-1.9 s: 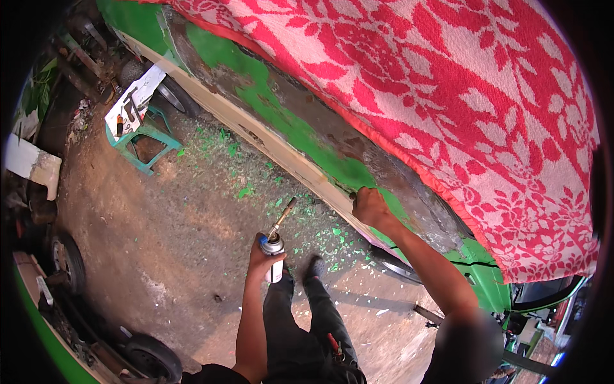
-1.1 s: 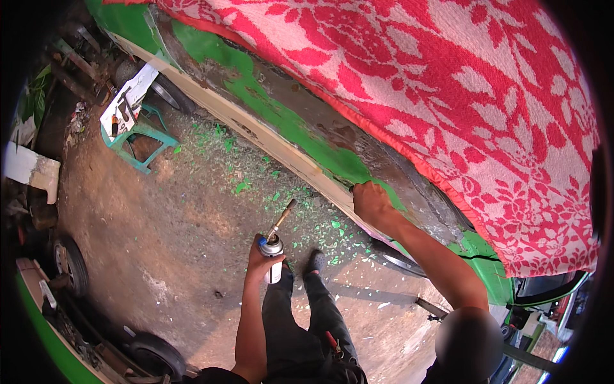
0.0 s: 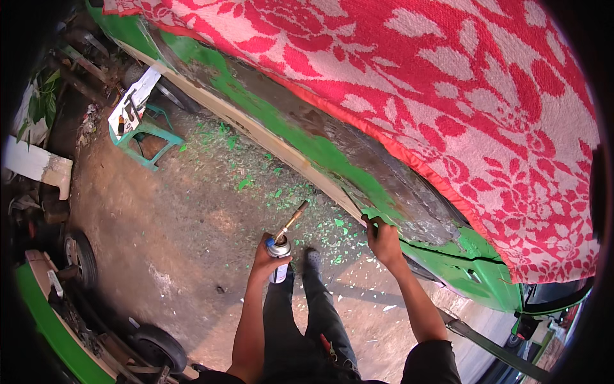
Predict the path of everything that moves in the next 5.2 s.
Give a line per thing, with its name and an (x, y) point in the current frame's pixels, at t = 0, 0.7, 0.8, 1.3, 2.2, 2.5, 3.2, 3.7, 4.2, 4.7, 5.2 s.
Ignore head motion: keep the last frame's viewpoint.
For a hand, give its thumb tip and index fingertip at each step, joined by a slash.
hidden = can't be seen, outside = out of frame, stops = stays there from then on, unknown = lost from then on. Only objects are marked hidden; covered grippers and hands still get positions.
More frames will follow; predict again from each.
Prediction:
gas canister blowtorch: (279, 250) (280, 256) (276, 262) (281, 264) (279, 273) (276, 272) (281, 268) (277, 265) (260, 244) (248, 228) (253, 231)
red-handled screwdriver: (359, 209) (345, 213) (349, 214) (338, 205) (339, 208) (334, 203) (335, 206) (337, 210) (331, 212) (328, 201) (327, 195)
left hand: (292, 260)/(279, 243) (296, 264)/(281, 249) (292, 270)/(277, 254) (295, 274)/(281, 259) (294, 280)/(277, 267) (292, 279)/(275, 265) (296, 277)/(280, 260) (291, 275)/(277, 258) (270, 258)/(264, 239) (258, 243)/(251, 222) (259, 246)/(254, 225)
right hand: (369, 223)/(369, 220) (350, 226)/(344, 232) (351, 228)/(346, 234) (343, 218)/(338, 224) (342, 219)/(338, 225) (339, 216)/(335, 222) (338, 221)/(333, 226) (338, 223)/(333, 228) (331, 225)/(324, 229) (332, 216)/(325, 221) (332, 211)/(325, 216)

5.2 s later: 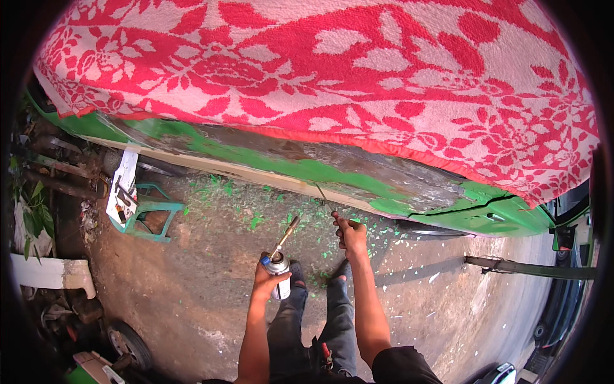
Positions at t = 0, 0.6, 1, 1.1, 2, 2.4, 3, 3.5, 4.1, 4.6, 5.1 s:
gas canister blowtorch: (278, 266) (275, 272) (277, 273) (275, 274) (266, 272) (262, 275) (268, 275) (293, 269) (326, 258) (332, 253) (324, 268)
red-handled screwdriver: (330, 207) (337, 211) (335, 202) (344, 207) (327, 207) (325, 206) (320, 207) (360, 218) (366, 216) stops
left hand: (289, 277)/(276, 260) (288, 282)/(276, 266) (290, 283)/(277, 267) (289, 283)/(277, 267) (282, 281)/(269, 265) (276, 284)/(262, 270) (281, 285)/(266, 270) (307, 279)/(294, 263) (342, 264)/(325, 254) (346, 257)/(331, 249) (339, 270)/(321, 265)
right hand: (340, 219)/(336, 226) (345, 222)/(340, 227) (348, 210)/(342, 212) (355, 215)/(349, 215) (338, 216)/(335, 222) (335, 216)/(332, 223) (330, 218)/(327, 224) (368, 231)/(364, 236) (377, 223)/(375, 230) stops

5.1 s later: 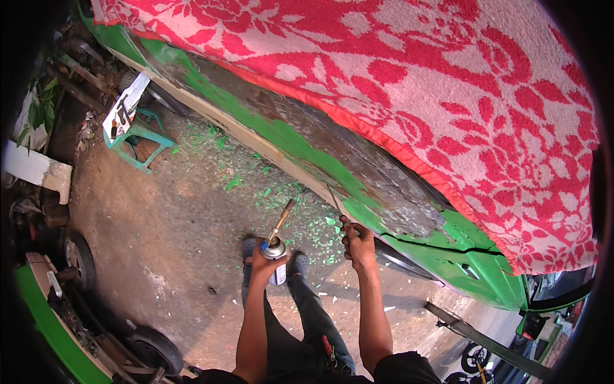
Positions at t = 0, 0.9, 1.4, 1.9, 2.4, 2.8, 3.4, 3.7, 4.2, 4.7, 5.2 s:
gas canister blowtorch: (274, 250) (261, 257) (258, 255) (259, 257) (257, 258) (259, 257) (251, 258) (253, 256) (253, 256) (249, 255) (253, 258)
red-handled screwdriver: (340, 211) (334, 213) (332, 211) (331, 215) (329, 213) (325, 207) (327, 212) (326, 212) (318, 204) (320, 209) (321, 208)
left hand: (288, 259)/(272, 246) (276, 266)/(260, 250) (273, 265)/(257, 248) (273, 268)/(258, 251) (272, 268)/(256, 252) (273, 268)/(257, 252) (267, 268)/(252, 251) (268, 268)/(254, 250) (267, 267)/(252, 250) (264, 267)/(251, 246) (267, 270)/(253, 251)
right hand: (346, 223)/(343, 230) (341, 226)/(337, 232) (340, 224)/(335, 230) (339, 227)/(334, 232) (336, 225)/(330, 230) (333, 220)/(327, 225) (333, 224)/(327, 228) (332, 222)/(326, 226) stops

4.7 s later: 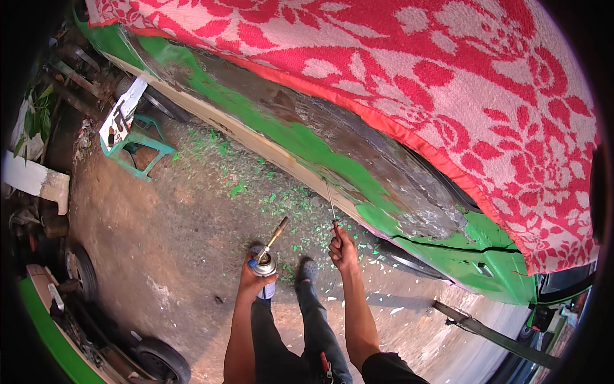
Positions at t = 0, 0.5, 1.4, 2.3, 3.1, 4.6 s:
red-handled screwdriver: (334, 215) (336, 213) (336, 215) (332, 208) (326, 204) (324, 203)
right hand: (341, 227)/(335, 231) (344, 227)/(338, 230) (342, 226)/(334, 229) (342, 220)/(333, 224) (336, 218)/(328, 221) (333, 218)/(326, 220)

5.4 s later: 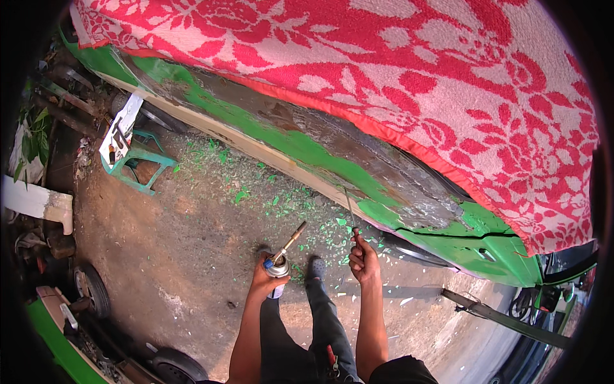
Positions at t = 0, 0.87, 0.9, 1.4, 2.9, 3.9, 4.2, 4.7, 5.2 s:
gas canister blowtorch: (278, 266) (284, 265) (284, 265) (288, 260) (291, 263) (290, 256) (292, 250) (285, 256) (287, 258)
red-handled screwdriver: (353, 222) (348, 221) (348, 221) (347, 217) (349, 216) (347, 217) (346, 216) (342, 211) (343, 212)
left hand: (290, 279)/(277, 260) (298, 276)/(282, 258) (299, 276)/(283, 258) (302, 272)/(289, 254) (304, 275)/(292, 257) (303, 267)/(289, 252) (304, 261)/(292, 246) (298, 267)/(289, 248) (301, 269)/(288, 254)
right hand: (361, 237)/(354, 236) (356, 235)/(349, 237) (355, 235)/(348, 238) (351, 231)/(349, 235) (353, 232)/(351, 237) (352, 233)/(351, 236) (351, 230)/(350, 235) stops

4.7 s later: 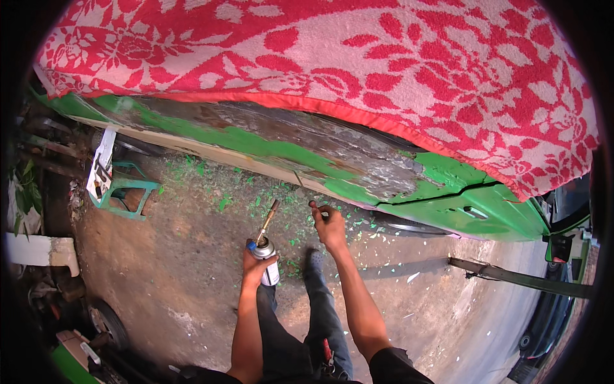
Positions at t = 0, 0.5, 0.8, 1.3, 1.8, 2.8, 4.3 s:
red-handled screwdriver: (308, 196) (310, 197) (307, 194) (320, 202) (306, 196) (320, 202) (315, 201)
right hand: (315, 208)/(317, 214) (318, 209)/(319, 216) (315, 207)/(314, 212) (327, 215)/(326, 221) (313, 207)/(312, 212) (327, 215)/(327, 221) (323, 213)/(322, 218)

